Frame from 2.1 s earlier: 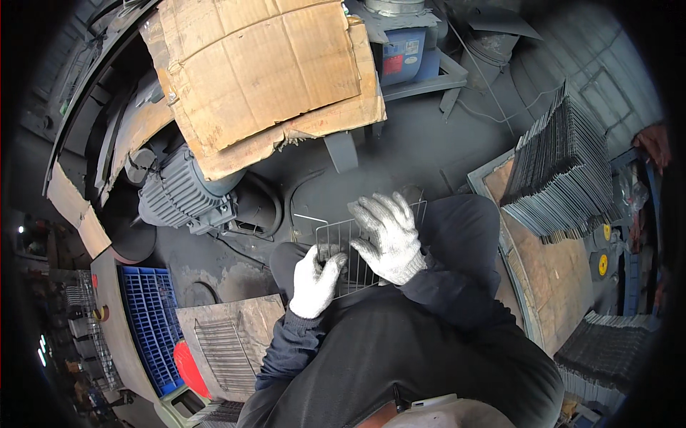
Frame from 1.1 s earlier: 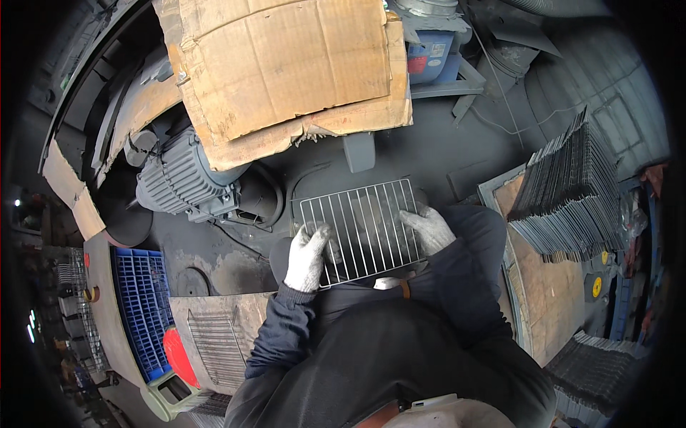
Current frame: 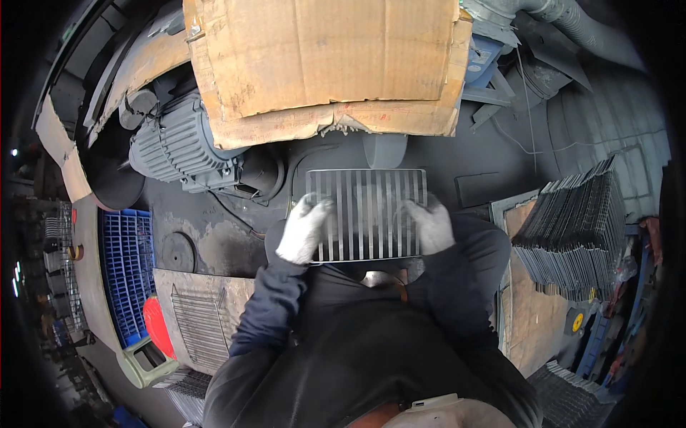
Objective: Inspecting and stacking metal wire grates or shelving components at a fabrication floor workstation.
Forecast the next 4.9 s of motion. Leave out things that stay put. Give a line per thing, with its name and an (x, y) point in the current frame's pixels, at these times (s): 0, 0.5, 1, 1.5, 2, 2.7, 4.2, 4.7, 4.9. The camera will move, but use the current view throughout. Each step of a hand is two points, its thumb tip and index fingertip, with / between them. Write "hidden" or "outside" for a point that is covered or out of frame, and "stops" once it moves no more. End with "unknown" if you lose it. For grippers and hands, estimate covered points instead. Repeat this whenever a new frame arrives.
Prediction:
metal wire grate: (367, 215) (318, 226) (353, 256) (374, 268) (363, 260) (368, 280) (360, 241) (409, 205) (366, 211)
left hand: (329, 197)/(329, 198) (278, 224)/(278, 219) (321, 275)/(313, 273) (336, 283)/(329, 281) (328, 278)/(319, 277) (325, 283)/(320, 280) (308, 237)/(317, 236) (365, 194)/(373, 199) (318, 209)/(326, 211)
right hand: (407, 203)/(405, 194) (358, 206)/(358, 199) (408, 233)/(430, 207) (365, 279)/(382, 247) (392, 252)/(411, 221) (393, 271)/(384, 269) (413, 240)/(403, 224) (458, 213)/(450, 199) (421, 212)/(413, 196)

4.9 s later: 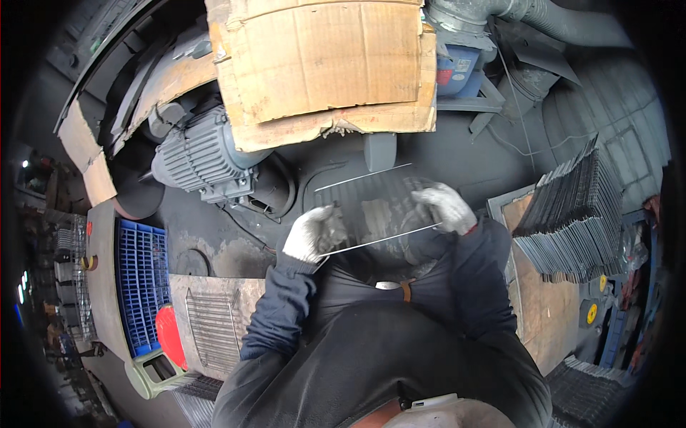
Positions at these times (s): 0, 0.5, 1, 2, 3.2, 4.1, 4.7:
metal wire grate: (373, 209) (337, 249) (379, 238) (394, 240) (373, 259) (365, 243) (365, 237)
left hand: (329, 208)/(337, 209) (291, 256)/(296, 248) (332, 249)/(343, 251) (373, 263)/(383, 280) (357, 260)/(353, 254) (330, 246)/(324, 248) (330, 238)/(319, 244)
right hand: (423, 209)/(415, 195) (392, 255)/(384, 256) (430, 238)/(403, 220) (431, 222)/(425, 214) (377, 255)/(390, 229) (404, 223)/(421, 204) (398, 226)/(399, 216)

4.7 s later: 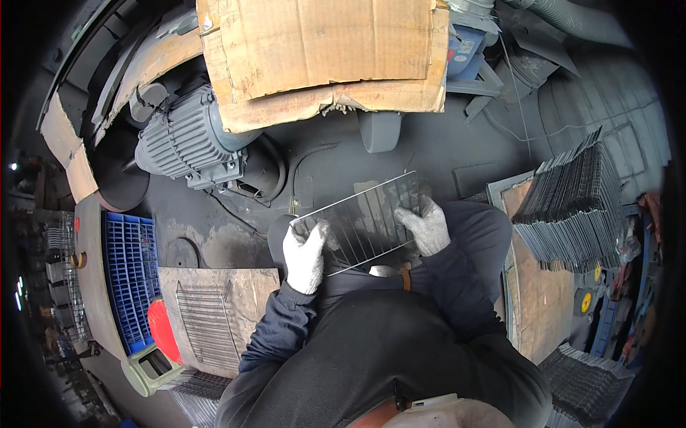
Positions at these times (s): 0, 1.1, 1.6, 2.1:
metal wire grate: (362, 224) (403, 230) (622, 191) (609, 180)
left hand: (326, 225)/(314, 232) (304, 234)/(314, 224) (327, 229)/(331, 225) (246, 275)/(241, 264)
right hand: (396, 211)/(397, 200) (456, 228)/(451, 226) (649, 204)/(654, 194) (612, 206)/(619, 200)

